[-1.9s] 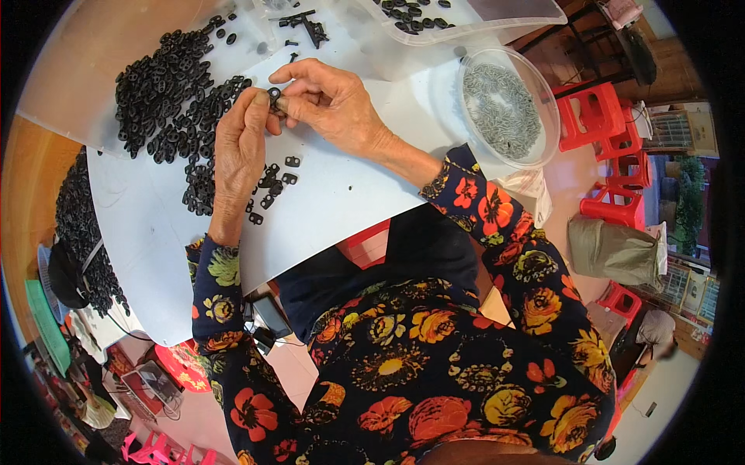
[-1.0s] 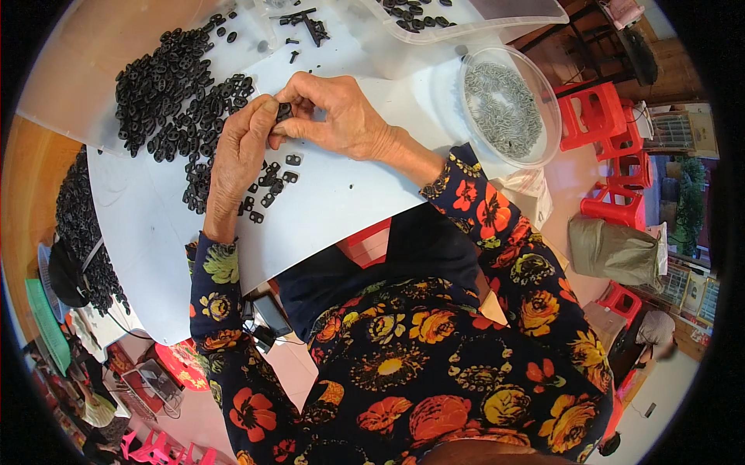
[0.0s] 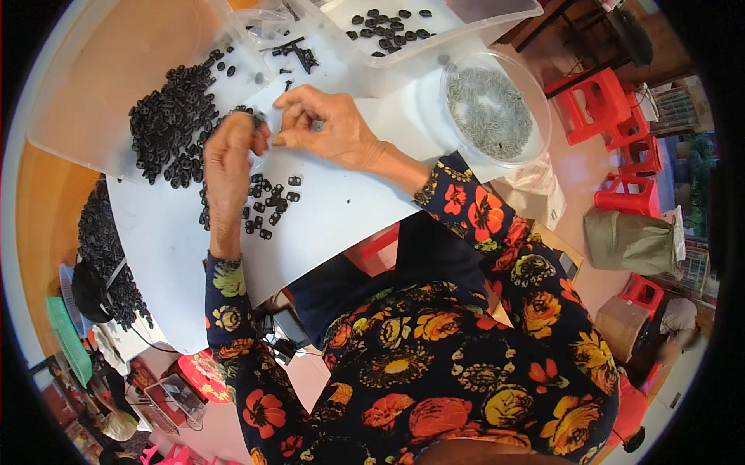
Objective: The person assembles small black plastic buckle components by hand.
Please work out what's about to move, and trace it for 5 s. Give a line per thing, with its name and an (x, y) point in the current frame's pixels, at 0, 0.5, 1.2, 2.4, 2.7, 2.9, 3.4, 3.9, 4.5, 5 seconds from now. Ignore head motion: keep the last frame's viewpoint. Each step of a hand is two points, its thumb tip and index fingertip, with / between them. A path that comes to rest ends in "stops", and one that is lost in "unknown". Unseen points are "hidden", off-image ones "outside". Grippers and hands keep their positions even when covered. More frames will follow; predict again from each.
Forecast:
small black rectangular buckle insert: (317, 124) (317, 124) hidden (254, 134) (259, 137) (262, 139) (262, 139) (273, 143) stops
left hand: (243, 118)/(256, 141) outside/(250, 9) (235, 130)/(251, 147) (245, 135)/(256, 128) (249, 137)/(257, 131) (252, 139)/(262, 136) (252, 137)/(263, 138) (264, 143)/(272, 145) (267, 143)/(276, 143) (269, 141)/(276, 142)
right hand: (281, 138)/(280, 120) (285, 118)/(286, 108) (288, 133)/(287, 126) (276, 116)/(279, 114) (328, 145)/(327, 143) (323, 145)/(328, 144) (316, 134)/(317, 134) (288, 126)/(276, 121) (282, 131)/(273, 119) (279, 133)/(272, 122)

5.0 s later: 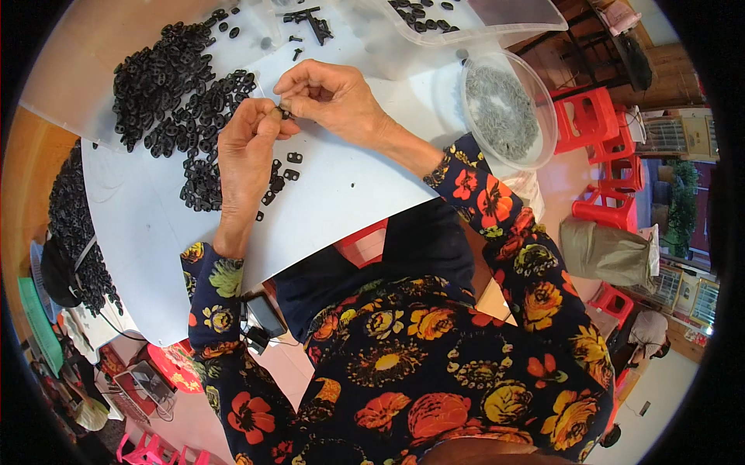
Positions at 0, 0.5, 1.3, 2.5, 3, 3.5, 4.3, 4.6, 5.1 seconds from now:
small black rectangular buckle insert: (284, 113) (286, 111) (279, 105) (288, 94) (288, 96) (286, 99) (285, 98) (293, 84) (290, 89)
black oval buckle shell: hidden hidden hidden (261, 100) (279, 105) (269, 97) (272, 98) (279, 102) (276, 93)
left hand: (275, 112)/(281, 115) (281, 117)/(284, 114) (273, 113)/(280, 109) (254, 111)/(255, 100) (277, 113)/(274, 105) (256, 96)/(265, 83) (262, 101)/(271, 97) (270, 98)/(280, 97) (269, 102)/(274, 94)
right hand: (288, 104)/(281, 92) (286, 102)/(288, 104) (284, 106)/(289, 107) (296, 95)/(291, 93) (294, 89)/(285, 87) (299, 94)/(285, 81) (295, 93)/(283, 85) (303, 74)/(294, 71) (301, 79)/(287, 76)

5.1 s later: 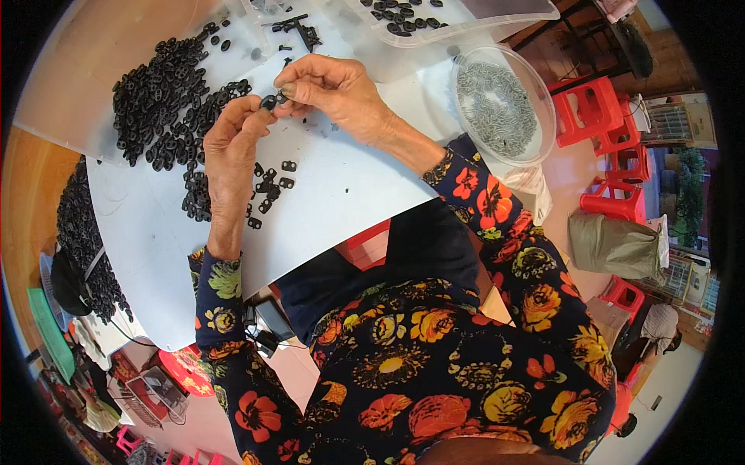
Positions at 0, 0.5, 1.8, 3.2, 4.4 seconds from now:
small black rectangular buckle insert: (281, 98) (274, 113) (270, 122) (281, 118) (287, 116)
black oval buckle shell: (268, 102) (260, 99) (266, 112) (278, 115) (285, 112)
left hand: (262, 112)/(266, 103) (250, 109)/(262, 102) (251, 109)/(268, 125) (266, 109)/(276, 128) (264, 107)/(274, 132)
right hand: (290, 88)/(276, 85) (286, 108)/(274, 92) (273, 133)/(267, 102) (277, 132)/(278, 107) (283, 133)/(290, 113)

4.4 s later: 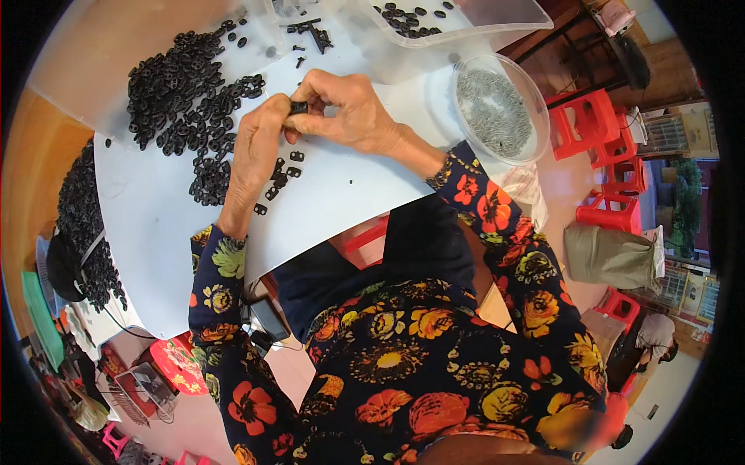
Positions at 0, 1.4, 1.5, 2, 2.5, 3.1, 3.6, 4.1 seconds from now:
small black rectangular buckle insert: (299, 110) (257, 117) stops
black oval buckle shell: (298, 107) (274, 95) (275, 91) (270, 92) (269, 94) (220, 82) (230, 85) (264, 98)
left hand: (278, 101)/(285, 126) (228, 86)/(245, 98) (250, 95)/(263, 91) (256, 94)/(270, 87) (258, 94)/(275, 82) (215, 88)/(220, 78) (220, 91)/(227, 82) (248, 97)/(262, 99)
right hand: (295, 126)/(303, 107) (287, 99)/(276, 95) (290, 92)/(276, 85) (282, 84)/(275, 85) (281, 102)/(269, 85) (268, 97)/(261, 91) (280, 112)/(284, 111) (279, 95)/(269, 89)

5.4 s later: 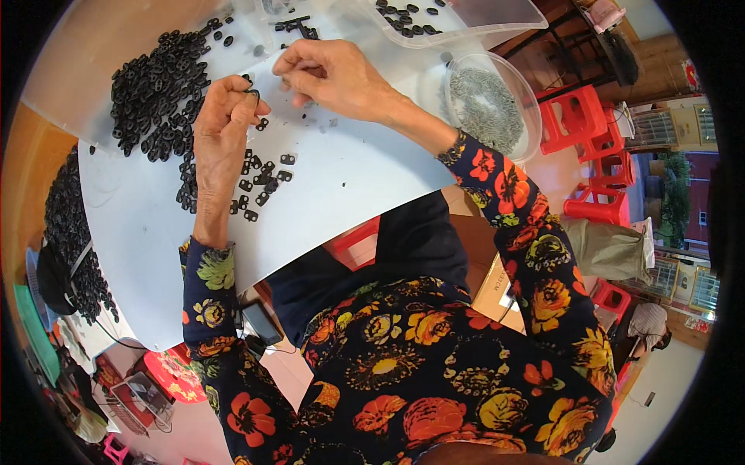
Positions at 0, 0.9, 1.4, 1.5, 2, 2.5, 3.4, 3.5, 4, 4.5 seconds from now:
small black rectangular buckle insert: (263, 123) (263, 123) (266, 118) (265, 117) (269, 97) (274, 96) (275, 95) (277, 94) (277, 95) (280, 100)
left hand: (250, 94)/(256, 93) (244, 122)/(247, 116) (253, 132)/(258, 115) (251, 134)/(256, 118) (257, 115)/(259, 111) (263, 108)/(273, 107) (268, 105)/(276, 101) (268, 104)/(278, 100) (267, 104)/(275, 98) (270, 107)/(278, 107)
right hand: (295, 75)/(283, 75) (309, 112)/(307, 109) (304, 111)/(300, 102) (291, 107)/(285, 98) (279, 95)/(271, 87) (277, 95)/(271, 85) (276, 97)/(273, 94) (277, 94)/(274, 96) (276, 91)/(277, 97) (276, 97)/(282, 103)

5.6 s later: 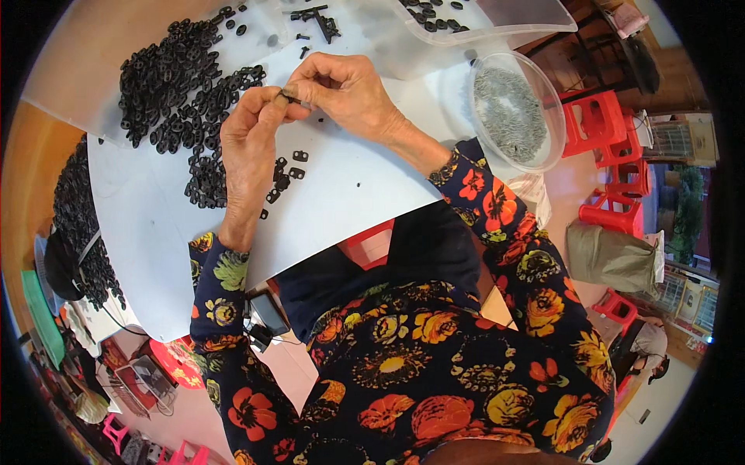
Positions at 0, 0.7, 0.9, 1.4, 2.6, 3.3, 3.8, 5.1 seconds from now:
small black rectangular buckle insert: (289, 96) (294, 82) (288, 85) (289, 87) (290, 90) (288, 96) stops
black oval buckle shell: hidden hidden (250, 111) (259, 110) (284, 97) (277, 100) (269, 105) (273, 90)
left hand: (281, 96)/(296, 93) (242, 106)/(242, 101) (249, 115)/(247, 105) (259, 118)/(258, 109) (278, 103)/(291, 104) (283, 104)/(281, 93) (261, 97)/(267, 89) (250, 85)/(264, 84)

